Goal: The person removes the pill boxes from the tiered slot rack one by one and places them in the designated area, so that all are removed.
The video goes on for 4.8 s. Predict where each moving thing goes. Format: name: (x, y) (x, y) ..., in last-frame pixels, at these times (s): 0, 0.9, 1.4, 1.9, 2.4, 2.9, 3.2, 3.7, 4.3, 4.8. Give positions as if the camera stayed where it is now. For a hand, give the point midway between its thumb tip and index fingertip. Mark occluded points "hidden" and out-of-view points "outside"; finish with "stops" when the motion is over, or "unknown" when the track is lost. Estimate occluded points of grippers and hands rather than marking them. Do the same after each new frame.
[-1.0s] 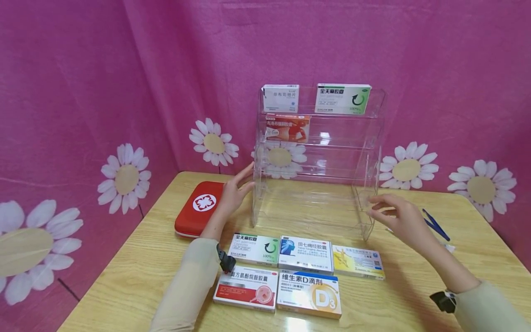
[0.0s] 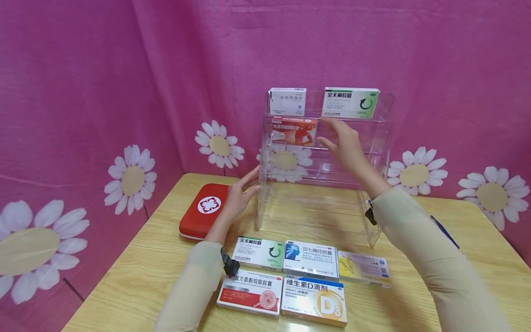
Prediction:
red pill box: (294, 132) (306, 119) (349, 141) (391, 178) (414, 216) (426, 250) (426, 261) (428, 274) (426, 275) (426, 279)
right hand: (320, 130) (327, 119) (371, 140) (415, 179) (439, 214) (447, 244) (448, 252) (445, 260) (443, 264) (441, 268)

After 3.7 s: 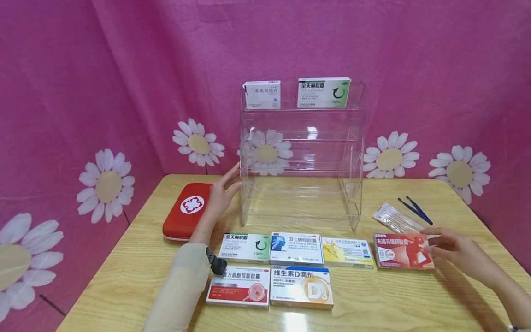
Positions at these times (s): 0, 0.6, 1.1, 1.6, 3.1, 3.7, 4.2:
red pill box: (403, 252) (402, 253) (402, 257) (401, 259) stops
right hand: (418, 238) (417, 242) (416, 245) (416, 247) (402, 190) (371, 120) (351, 87)

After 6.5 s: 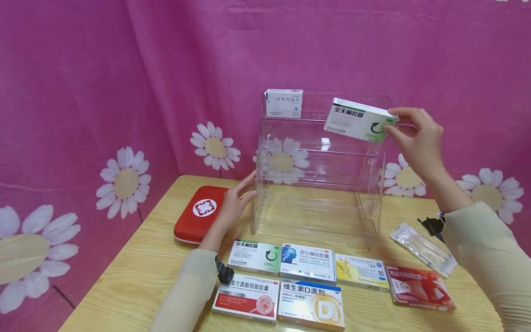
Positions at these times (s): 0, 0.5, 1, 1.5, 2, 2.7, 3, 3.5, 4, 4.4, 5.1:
white and green pill box: (359, 121) (372, 191) (380, 255) (390, 302) (385, 314) (383, 316) stops
right hand: (384, 122) (399, 190) (408, 252) (412, 291) (405, 302) (400, 302) (399, 302) (402, 307) (406, 291) (394, 211) (331, 127)

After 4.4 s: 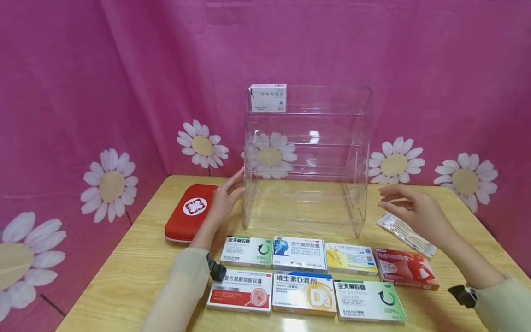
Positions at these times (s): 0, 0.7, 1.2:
right hand: (378, 199) (316, 121) (291, 96)

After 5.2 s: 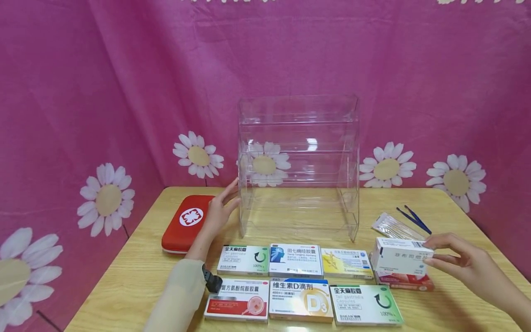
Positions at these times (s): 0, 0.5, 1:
small white pill box: (402, 257) (427, 284) (432, 303)
right hand: (422, 250) (444, 275) (447, 286)

